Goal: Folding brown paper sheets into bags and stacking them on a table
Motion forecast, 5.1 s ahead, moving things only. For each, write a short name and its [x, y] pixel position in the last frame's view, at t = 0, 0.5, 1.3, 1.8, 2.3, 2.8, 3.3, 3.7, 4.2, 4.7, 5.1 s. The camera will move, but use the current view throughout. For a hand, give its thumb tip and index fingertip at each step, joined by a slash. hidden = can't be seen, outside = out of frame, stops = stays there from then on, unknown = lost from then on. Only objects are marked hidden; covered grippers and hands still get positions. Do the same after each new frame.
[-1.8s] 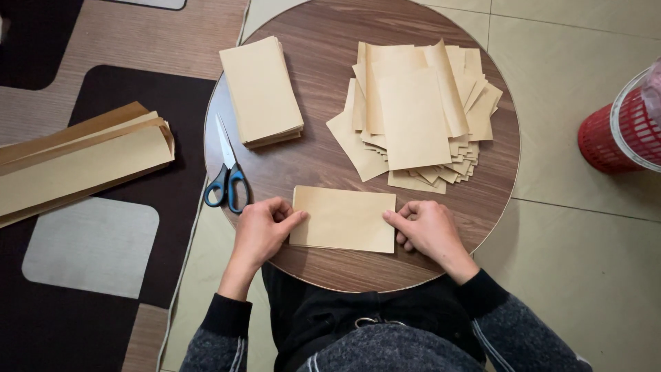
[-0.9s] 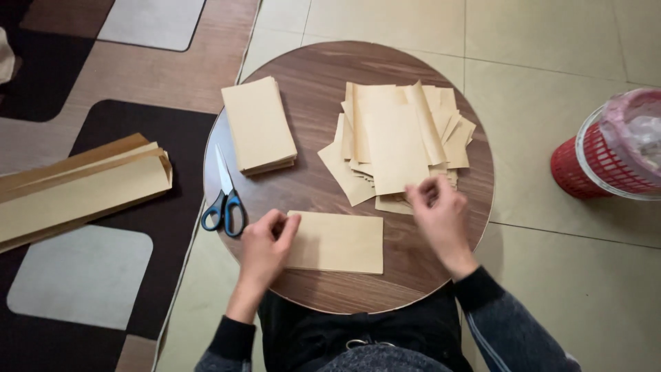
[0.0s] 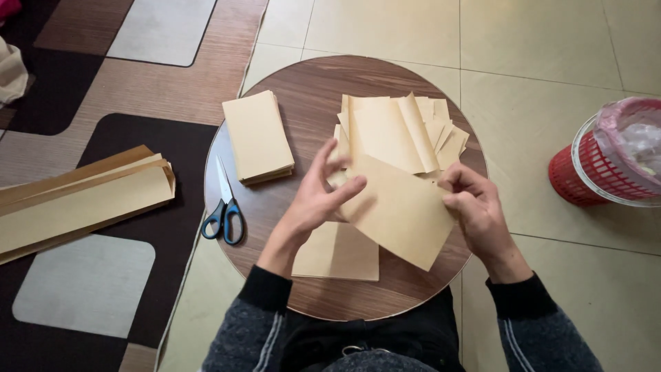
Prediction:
brown paper sheet: [398, 210] [342, 231] [329, 248] [325, 244] [324, 244] [337, 254] stops
brown paper sheet: [390, 134] [390, 134] [390, 134] [390, 134] [390, 134] [390, 134] [393, 133] [399, 129] [365, 215] [357, 223] [357, 231]
left hand: [360, 181]/[329, 141] [306, 219]/[313, 222] [296, 247]/[283, 253] [297, 245]/[285, 251] [297, 247]/[281, 244] [303, 218]/[299, 213] [382, 187]/[387, 174] [380, 184]/[384, 163] [335, 192]/[338, 180] [326, 206]/[331, 188] [318, 212]/[330, 198]
right hand: [445, 195]/[444, 196] [390, 227]/[392, 231] [372, 245]/[380, 255] [371, 245]/[378, 255] [371, 244]/[380, 255] [403, 183]/[412, 180] [394, 167]/[422, 154] [418, 154]/[429, 146] [398, 195]/[393, 175] [389, 201]/[383, 186] [399, 208]/[387, 196]

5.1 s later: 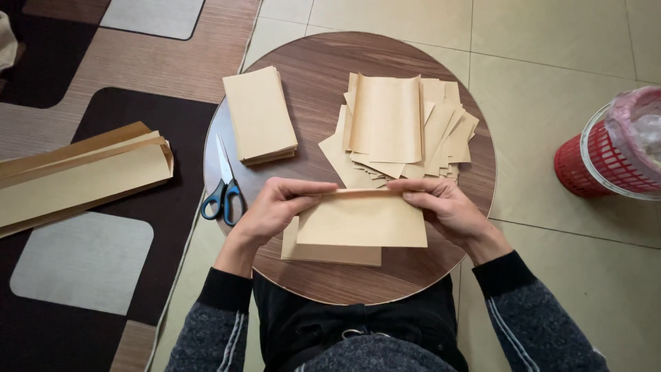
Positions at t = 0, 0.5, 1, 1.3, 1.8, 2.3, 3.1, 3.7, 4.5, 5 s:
brown paper sheet: [362, 218] [358, 219] [339, 257] [332, 251] [333, 233] [333, 232] [350, 238] stops
brown paper sheet: [395, 120] [395, 120] [395, 120] [395, 120] [395, 120] [395, 120] [399, 120] [402, 142] [361, 229] [350, 258]
left hand: [321, 197]/[335, 183] [318, 212]/[314, 191] [297, 249]/[300, 245] [294, 244]/[287, 249] [297, 231]/[287, 237] [298, 230]/[284, 237] [356, 196]/[353, 201] [378, 169]/[390, 142] [328, 209]/[337, 188] [316, 244]/[326, 227]
right hand: [405, 195]/[393, 182] [399, 203]/[389, 186] [376, 246]/[374, 244] [379, 248]/[381, 259] [374, 232]/[381, 244] [373, 234]/[383, 246] [412, 157]/[422, 169] [413, 162]/[411, 160] [394, 207]/[377, 191] [387, 239]/[374, 217]

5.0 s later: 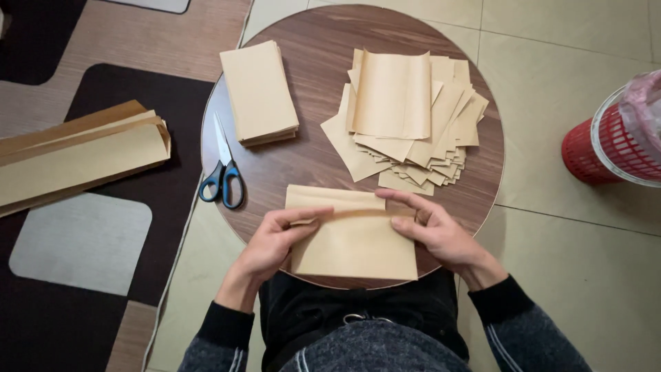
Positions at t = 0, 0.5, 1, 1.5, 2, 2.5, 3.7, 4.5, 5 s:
brown paper sheet: [353, 243] [335, 253] [334, 219] [332, 211] [336, 213] [351, 232] stops
brown paper sheet: [380, 94] [380, 94] [380, 94] [380, 94] [380, 94] [385, 95] [362, 202] [354, 229] [337, 247]
left hand: [317, 228]/[328, 210] [309, 238]/[308, 232] [297, 208]/[285, 214] [299, 205]/[285, 211] [297, 201]/[280, 204] [360, 137]/[375, 118] [331, 183]/[336, 170] [314, 208]/[325, 201] [301, 227]/[298, 227]
right hand: [390, 223]/[377, 201] [380, 238]/[378, 242] [377, 210]/[384, 222] [374, 207]/[381, 218] [380, 201]/[393, 214] [396, 150]/[393, 130] [393, 179]/[391, 177] [399, 207]/[387, 198] [382, 234]/[384, 239]

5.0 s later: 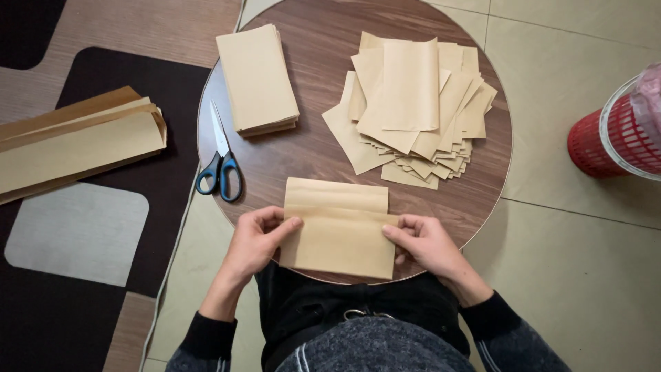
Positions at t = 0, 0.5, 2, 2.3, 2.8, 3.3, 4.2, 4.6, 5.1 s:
brown paper sheet: [339, 242] [336, 213] stops
brown paper sheet: [410, 85] [410, 85] [410, 85] [410, 85] [413, 78] [441, 113] [359, 212] [364, 219] [350, 238]
left hand: [302, 221]/[298, 220] [302, 196]/[287, 204] [290, 190]/[285, 186] [289, 182]/[284, 170] [427, 136]/[424, 98] [408, 129]/[413, 116] [323, 192]/[325, 175] [318, 195]/[330, 179] [313, 216]/[313, 184]
right hand: [385, 228]/[386, 234] [379, 200]/[386, 213] [398, 199]/[393, 202] [413, 185]/[406, 185] [453, 137]/[455, 127] [459, 138]/[461, 129] [389, 188]/[377, 183] [402, 198]/[387, 185] [397, 218]/[382, 206]

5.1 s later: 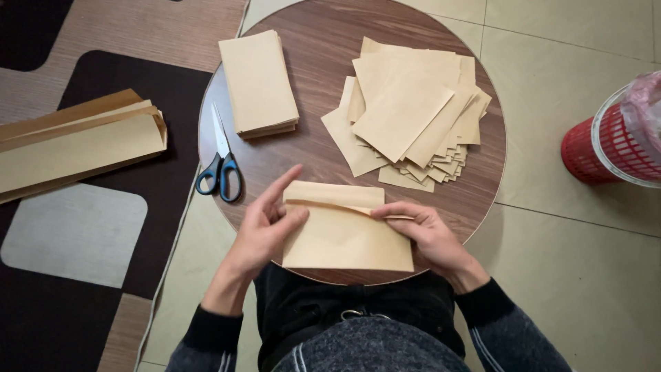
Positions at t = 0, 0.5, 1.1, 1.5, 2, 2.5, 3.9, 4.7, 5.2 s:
brown paper sheet: [347, 237] [337, 224] [332, 211] [332, 211] [346, 209] [346, 209] [346, 209] hidden hidden
brown paper sheet: [403, 116] [403, 116] [403, 116] [403, 116] [403, 116] [407, 115] [333, 242] [334, 214] [334, 216]
left hand: [311, 216]/[311, 185] [297, 215]/[290, 220] [298, 205]/[284, 212] [298, 206]/[282, 208] [321, 177]/[313, 173] [381, 153]/[393, 140] [293, 226]/[293, 226] [298, 203]/[283, 211] [299, 205]/[280, 206]
right hand: [394, 219]/[379, 208] [379, 215]/[385, 225] [373, 205]/[380, 216] [370, 208]/[384, 221] [411, 171]/[412, 171] [434, 158]/[434, 144] [380, 234]/[382, 241] [375, 211]/[381, 222] [377, 211]/[389, 223]

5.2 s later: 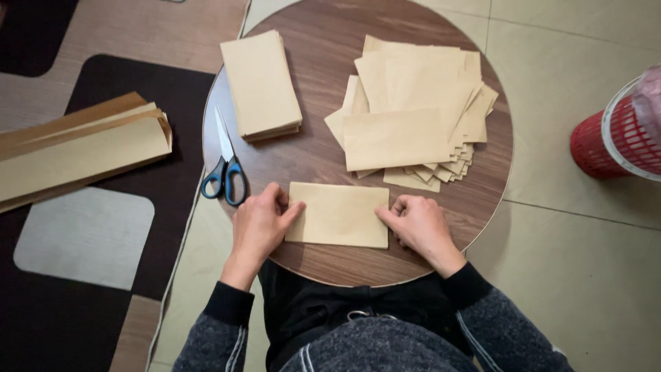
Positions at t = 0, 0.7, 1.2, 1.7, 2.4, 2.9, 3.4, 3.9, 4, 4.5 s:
brown paper sheet: [397, 139] [392, 137] [395, 132] [352, 216] [335, 214] [336, 213] [336, 215] [360, 218] stops
left hand: [302, 205]/[283, 206] [365, 144]/[338, 119] [355, 134]/[353, 136] [302, 208]/[311, 212] [292, 209]/[282, 215] [298, 209]/[286, 216] [299, 212]/[283, 213] [358, 167]/[354, 163] [391, 156]/[381, 147] [398, 143]/[384, 112]
right hand: [381, 209]/[393, 221] [433, 145]/[446, 137] [440, 137]/[463, 121] [404, 212]/[404, 212] [382, 213]/[386, 222] [379, 211]/[385, 219] [377, 213]/[390, 222] [444, 157]/[445, 151] [440, 157]/[444, 141] [418, 169]/[426, 151]

